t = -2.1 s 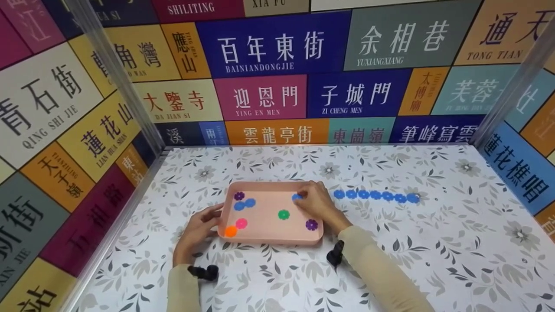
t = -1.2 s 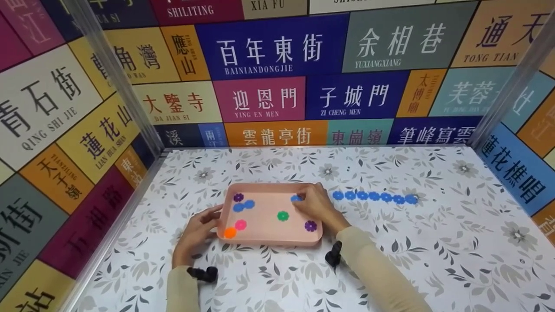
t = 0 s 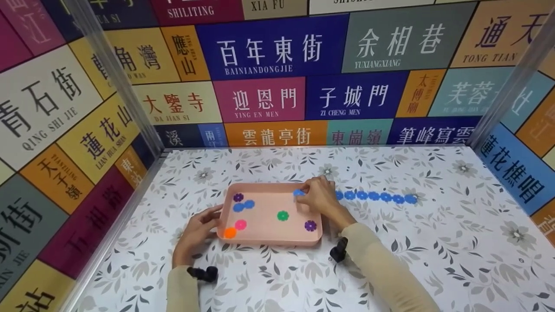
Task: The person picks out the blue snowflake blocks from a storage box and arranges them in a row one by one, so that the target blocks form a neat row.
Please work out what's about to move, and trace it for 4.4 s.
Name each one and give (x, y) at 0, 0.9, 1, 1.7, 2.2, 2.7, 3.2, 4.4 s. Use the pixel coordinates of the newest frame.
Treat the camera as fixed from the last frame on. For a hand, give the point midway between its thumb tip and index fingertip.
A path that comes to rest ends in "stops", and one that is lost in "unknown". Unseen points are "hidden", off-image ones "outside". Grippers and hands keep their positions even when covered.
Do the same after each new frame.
blue snowflake block: (298, 193) (339, 183) (347, 184) (385, 188) (412, 193) (423, 198) stops
right hand: (304, 191) (344, 180) (353, 181) (390, 185) (417, 190) (430, 196) (423, 187) (327, 181)

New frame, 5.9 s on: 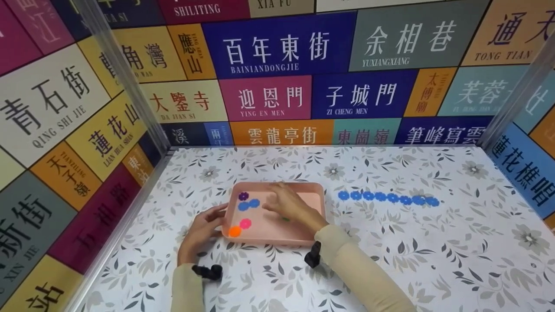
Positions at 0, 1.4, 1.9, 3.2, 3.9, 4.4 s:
blue snowflake block: (254, 204) (253, 203) (254, 203) (255, 204) (267, 196) (293, 182)
right hand: (270, 192) (260, 202) (259, 201) (261, 204) (271, 195) (299, 181)

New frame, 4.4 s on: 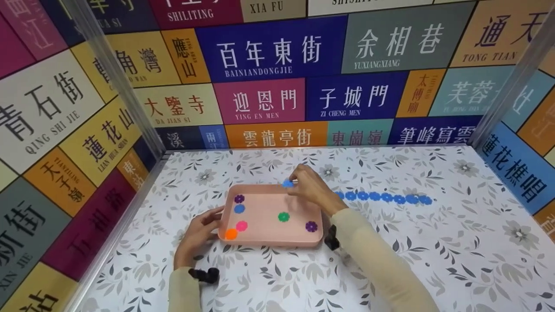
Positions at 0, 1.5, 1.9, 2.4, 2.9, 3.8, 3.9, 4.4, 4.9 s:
blue snowflake block: (288, 184) (401, 175) (423, 182) (437, 196) (439, 201) stops
right hand: (294, 182) (405, 174) (429, 182) (442, 195) (444, 199) (438, 184) (433, 178) (383, 163) (344, 166)

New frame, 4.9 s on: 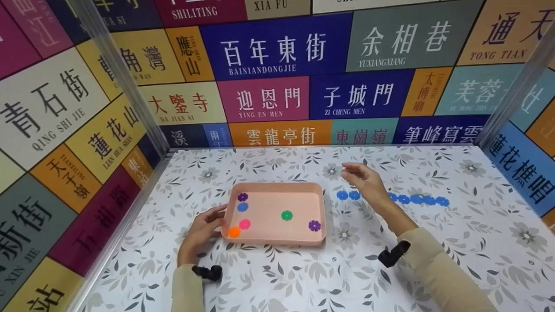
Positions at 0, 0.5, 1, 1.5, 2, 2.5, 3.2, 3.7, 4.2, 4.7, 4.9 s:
right hand: (347, 166) (304, 176) (282, 183) (263, 194) (252, 197) (248, 201) (249, 203) (249, 204) stops

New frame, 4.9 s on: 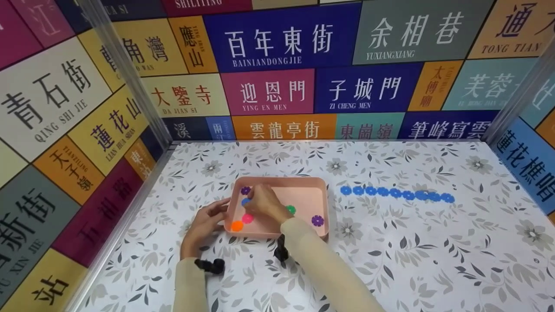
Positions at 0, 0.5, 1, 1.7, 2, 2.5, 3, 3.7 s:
blue snowflake block: (245, 202) (252, 194) (269, 184) (308, 183) (330, 180) (374, 174) (419, 168) (464, 182)
right hand: (255, 202) (258, 193) (275, 183) (315, 180) (337, 179) (380, 173) (425, 167) (468, 180)

